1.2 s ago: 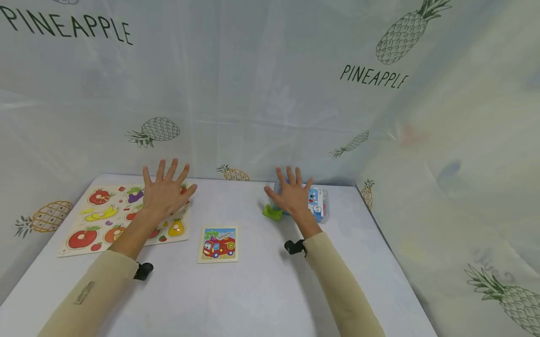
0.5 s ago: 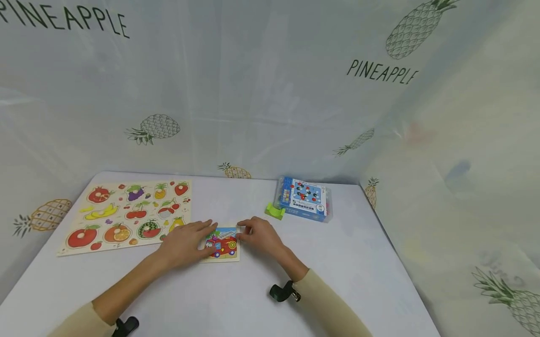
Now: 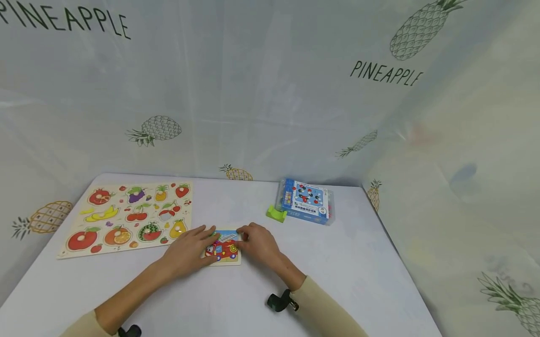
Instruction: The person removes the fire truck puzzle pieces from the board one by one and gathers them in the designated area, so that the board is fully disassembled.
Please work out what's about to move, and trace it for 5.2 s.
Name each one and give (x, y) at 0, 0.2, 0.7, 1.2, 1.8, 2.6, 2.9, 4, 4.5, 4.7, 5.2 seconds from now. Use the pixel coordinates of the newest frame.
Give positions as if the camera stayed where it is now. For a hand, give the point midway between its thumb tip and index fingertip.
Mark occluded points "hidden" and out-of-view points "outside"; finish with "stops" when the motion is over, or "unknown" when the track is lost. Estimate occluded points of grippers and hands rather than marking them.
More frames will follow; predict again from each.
blue sky corner puzzle piece: (232, 235) (232, 235) (232, 235) (232, 236) (234, 235) (234, 235) (234, 236) (261, 235) (267, 234) stops
right hand: (235, 241) (235, 241) (235, 240) (236, 239) (236, 239) (235, 237) (235, 239) (264, 235) (270, 233) stops

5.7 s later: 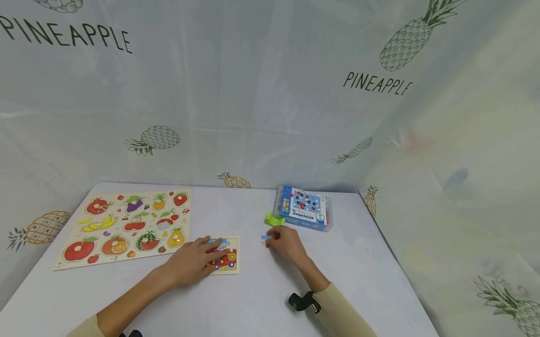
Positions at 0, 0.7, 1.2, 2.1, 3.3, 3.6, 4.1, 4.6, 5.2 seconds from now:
sky and treetop edge puzzle piece: (224, 242) (224, 242) (224, 242) (222, 243) (219, 244) (219, 243) (227, 240) (246, 239) (250, 240)
right hand: (267, 242) (264, 240) (230, 248) (225, 249) (221, 247) (221, 245) (230, 240) (250, 239) (254, 240)

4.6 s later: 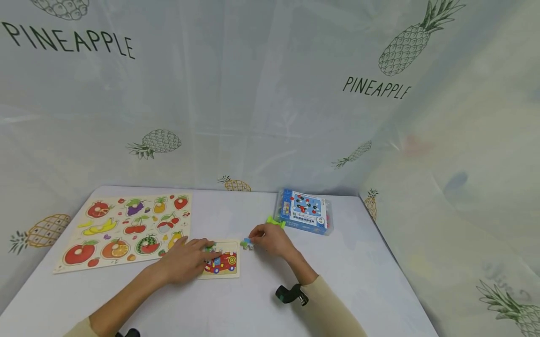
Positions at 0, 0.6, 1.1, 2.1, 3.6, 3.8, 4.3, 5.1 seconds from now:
left hand: (212, 264) (212, 264) (211, 264) (207, 263) (202, 263) stops
right hand: (250, 242) (254, 243) (253, 243) (248, 243) (215, 254) (215, 254) (213, 249) (213, 248)

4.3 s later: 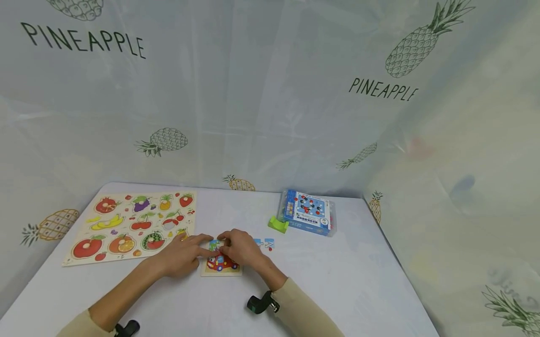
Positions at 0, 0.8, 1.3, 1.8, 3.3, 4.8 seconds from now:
green tree corner puzzle piece: (214, 245) (214, 245) (220, 242) (249, 240) stops
right hand: (217, 247) (217, 246) (223, 241) (253, 240) (248, 242) (250, 246)

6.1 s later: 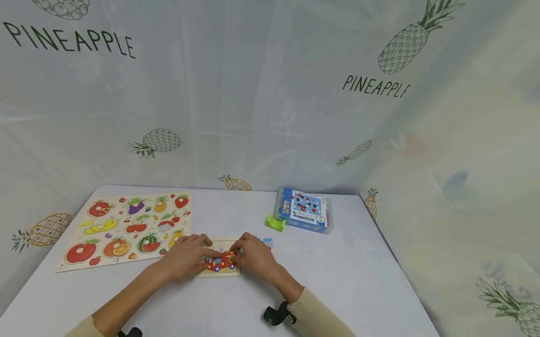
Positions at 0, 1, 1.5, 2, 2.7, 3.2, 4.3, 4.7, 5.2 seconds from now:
red puzzle piece with yellow hose reel: (231, 257) (231, 258) (231, 257) (234, 255) (268, 255) stops
right hand: (230, 259) (229, 259) (229, 258) (231, 254) (267, 254) (267, 253) (268, 257) stops

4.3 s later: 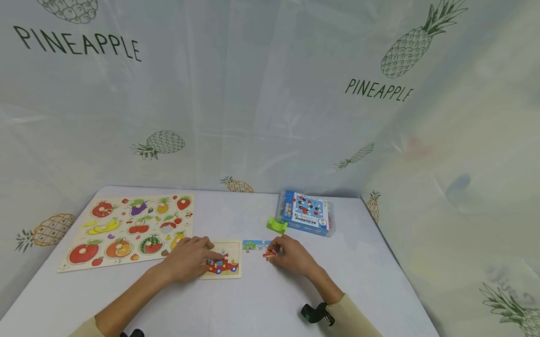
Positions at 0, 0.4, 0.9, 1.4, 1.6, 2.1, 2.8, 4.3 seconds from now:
red truck cab center puzzle piece: (223, 261) (223, 261) (223, 261) (223, 261) (223, 261) (223, 261) (222, 260) (236, 254)
right hand: (270, 259) (271, 258) (271, 259) (271, 259) (270, 257) (247, 255) (220, 260) (236, 248)

